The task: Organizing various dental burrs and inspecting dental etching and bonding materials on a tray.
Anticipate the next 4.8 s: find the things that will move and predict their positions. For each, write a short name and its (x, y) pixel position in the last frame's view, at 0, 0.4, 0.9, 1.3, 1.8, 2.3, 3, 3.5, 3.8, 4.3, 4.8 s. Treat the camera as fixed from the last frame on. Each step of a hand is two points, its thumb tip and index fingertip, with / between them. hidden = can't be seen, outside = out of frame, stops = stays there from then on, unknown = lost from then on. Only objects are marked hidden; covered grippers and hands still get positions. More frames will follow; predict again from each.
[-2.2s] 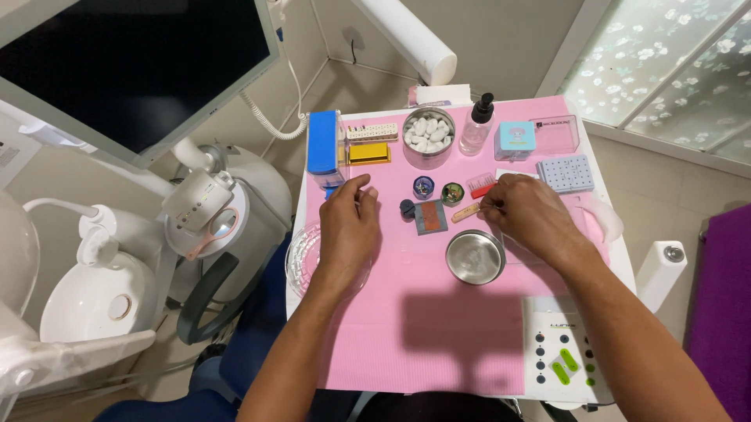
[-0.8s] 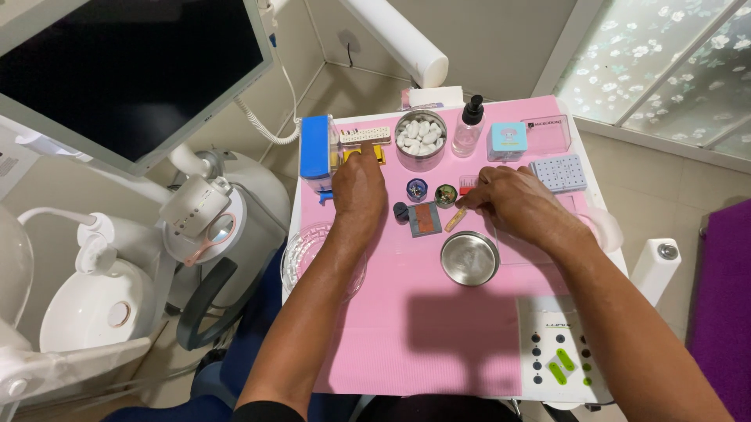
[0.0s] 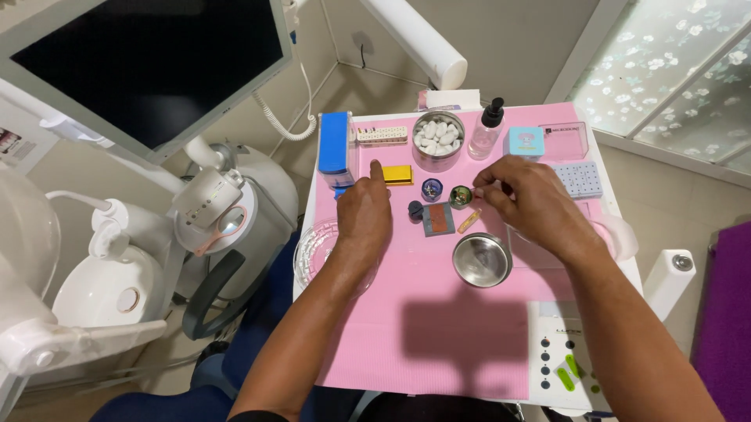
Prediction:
yellow hinged bur box: (392, 175) (384, 176) (390, 185) (391, 183) (395, 194) (399, 186) (438, 194) (447, 201) (444, 195) stops
left hand: (379, 193)/(370, 161) (380, 196)/(370, 173) (385, 201)/(368, 174) (388, 195)/(381, 181) (392, 187)/(384, 204) (386, 177)/(387, 204) (431, 208)/(424, 168) (440, 220)/(420, 163) (441, 214)/(417, 163) (445, 211)/(420, 161) (450, 212)/(426, 162)
right hand: (483, 192)/(480, 187) (392, 189)/(392, 181) (410, 184)/(406, 181) (405, 196)/(403, 190) (409, 193)/(405, 188) (421, 186)/(415, 178) (456, 172)/(452, 167) (464, 170)/(462, 176) (471, 173)/(466, 166) (451, 205)/(434, 181) (455, 211)/(440, 191)

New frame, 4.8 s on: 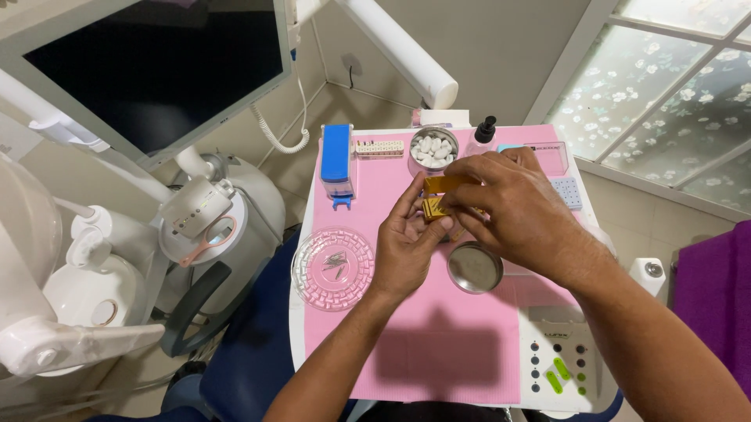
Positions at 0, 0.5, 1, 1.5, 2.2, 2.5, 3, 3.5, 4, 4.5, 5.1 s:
yellow hinged bur box: (441, 203) (447, 199) (455, 215) (453, 222) (462, 229) (467, 251) (470, 252) (460, 246) (406, 210) (376, 162) (370, 159)
left hand: (446, 219)/(422, 172) (442, 220)/(419, 170) (447, 236)/(428, 183) (443, 240)/(430, 191) (452, 254)/(434, 202) (456, 276)/(438, 220) (458, 276)/(438, 217) (449, 266)/(438, 217) (406, 224)/(390, 194) (393, 180)/(382, 164) (388, 177)/(382, 167)
right hand: (452, 217)/(438, 197) (478, 208)/(476, 169) (494, 207)/(479, 188) (489, 217)/(475, 198) (500, 219)/(482, 203) (508, 241)/(491, 217) (515, 241)/(496, 219) (498, 265)/(488, 245) (429, 220)/(423, 205) (394, 162)/(389, 155) (386, 166)/(387, 164)

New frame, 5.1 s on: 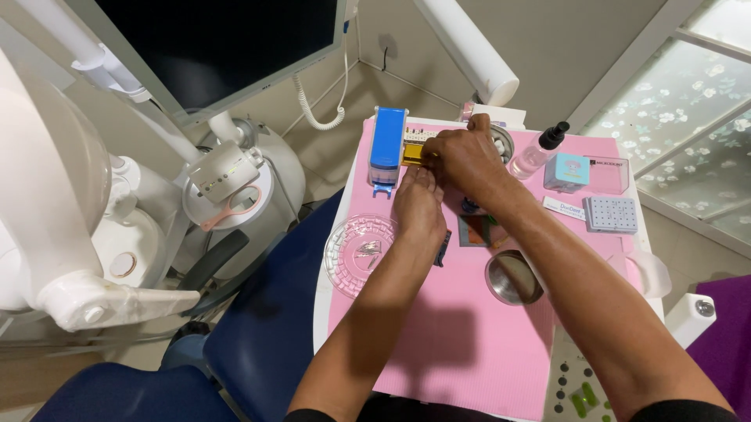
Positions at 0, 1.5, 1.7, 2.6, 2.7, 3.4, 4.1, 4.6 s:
round steel lid: (514, 277) (514, 277) (507, 279) (523, 270) (507, 261) (473, 140) (474, 149) (470, 151)
left hand: (425, 174)/(419, 162) (424, 207)/(423, 188) (438, 225)/(441, 207) (486, 261)/(498, 250) (495, 273)/(515, 270) (456, 182)/(448, 147) stops
right hand: (430, 163)/(430, 160) (492, 209)/(501, 161) (509, 302)/(530, 238) (500, 302)/(573, 256) (494, 295)/(563, 239) (471, 174)/(477, 98) (474, 185)/(467, 124) (469, 179)/(466, 128)

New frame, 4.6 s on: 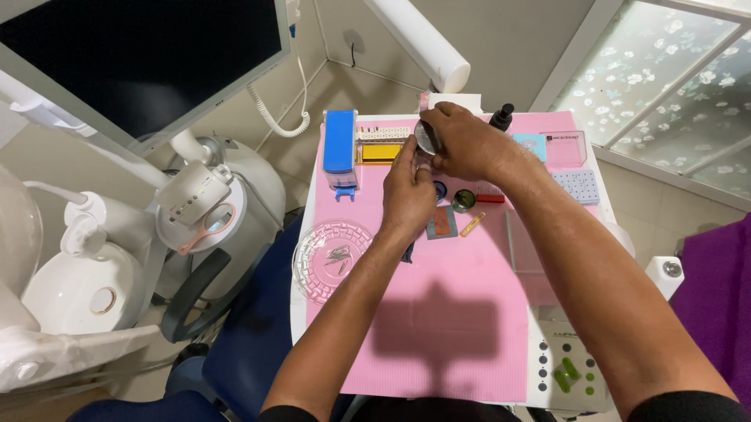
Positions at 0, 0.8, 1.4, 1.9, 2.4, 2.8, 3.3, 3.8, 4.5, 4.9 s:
small translucent orange bur case: (472, 224) (467, 223) (462, 204) (371, 169) stops
red bur holder with clear cover: (489, 196) (489, 196) hidden hidden hidden hidden (481, 191) (486, 185) (399, 169) (396, 167)
small blue glass cup: (438, 190) (438, 190) (417, 190) (380, 197) (382, 197) (383, 199) (411, 198) (417, 209) stops
left hand: (422, 169)/(410, 137) (420, 213)/(410, 180) (423, 200)/(410, 168) (381, 205)/(367, 178) (384, 208)/(370, 186) (391, 208)/(373, 186) (418, 209)/(404, 183) (426, 216)/(403, 186) (370, 203)/(368, 172) (369, 204)/(368, 172)
right hand: (431, 165)/(422, 115) (487, 222)/(478, 209) (481, 208)/(475, 196) (390, 171)/(387, 168) (383, 172)/(379, 166) (432, 170)/(431, 161) (491, 192)/(491, 183) (492, 183)/(496, 177) (411, 167)/(409, 167) (412, 162)/(410, 161)

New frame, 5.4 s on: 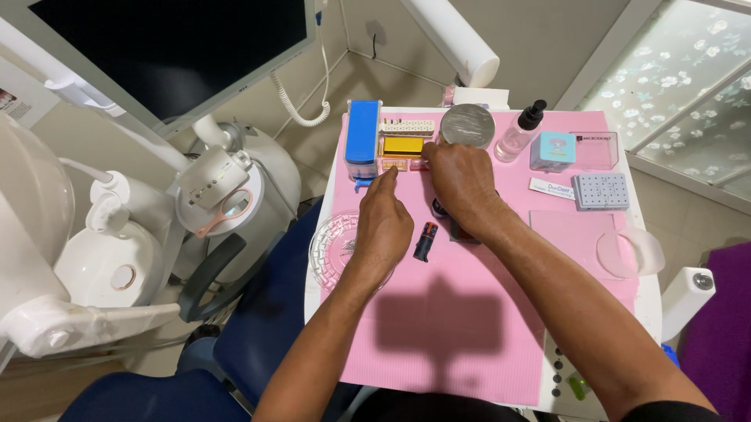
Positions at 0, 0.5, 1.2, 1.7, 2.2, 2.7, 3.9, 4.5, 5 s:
small blue glass cup: (438, 209) (438, 209) (438, 209) (438, 209) (438, 209) (438, 209) (438, 209) (437, 197) (421, 175)
right hand: (436, 162)/(433, 160) (435, 162)/(433, 161) (417, 155)/(421, 156) (417, 161)/(410, 153) (414, 168)/(419, 150) (420, 169)/(423, 151) (438, 172)/(435, 156) (441, 209)/(437, 190) (424, 188)/(422, 167)

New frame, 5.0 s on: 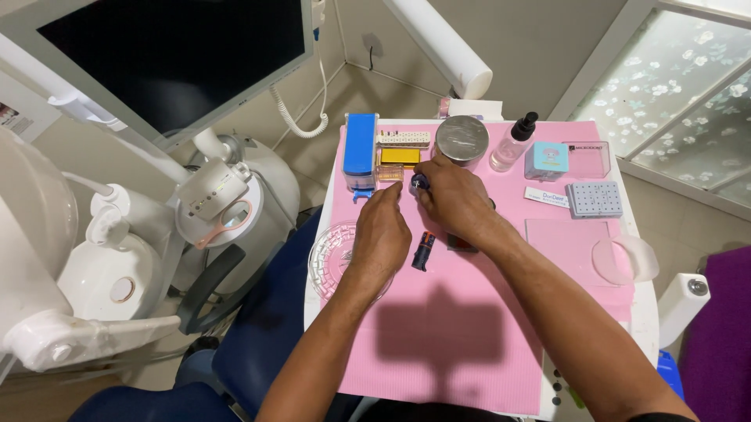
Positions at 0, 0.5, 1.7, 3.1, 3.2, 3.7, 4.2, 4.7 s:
clear spray bottle with black cap: (513, 143) (513, 143) (513, 143) (508, 142) (508, 143) (501, 131) stops
small turquoise box: (547, 161) (547, 161) (547, 161) hidden hidden hidden (543, 160) (530, 150)
left hand: (393, 208)/(397, 183) (395, 207)/(397, 184) (423, 161)/(428, 132) (441, 219)/(440, 196) (440, 221)/(439, 197) (439, 220)/(436, 198) (440, 216)/(439, 196) (443, 215)/(443, 193)
right hand: (422, 195)/(420, 175) (469, 188)/(460, 172) (449, 195)/(448, 169) (504, 157)/(523, 125) (500, 155)/(518, 134) (490, 142)/(515, 129) (544, 190)/(547, 133) (538, 174)/(527, 133)

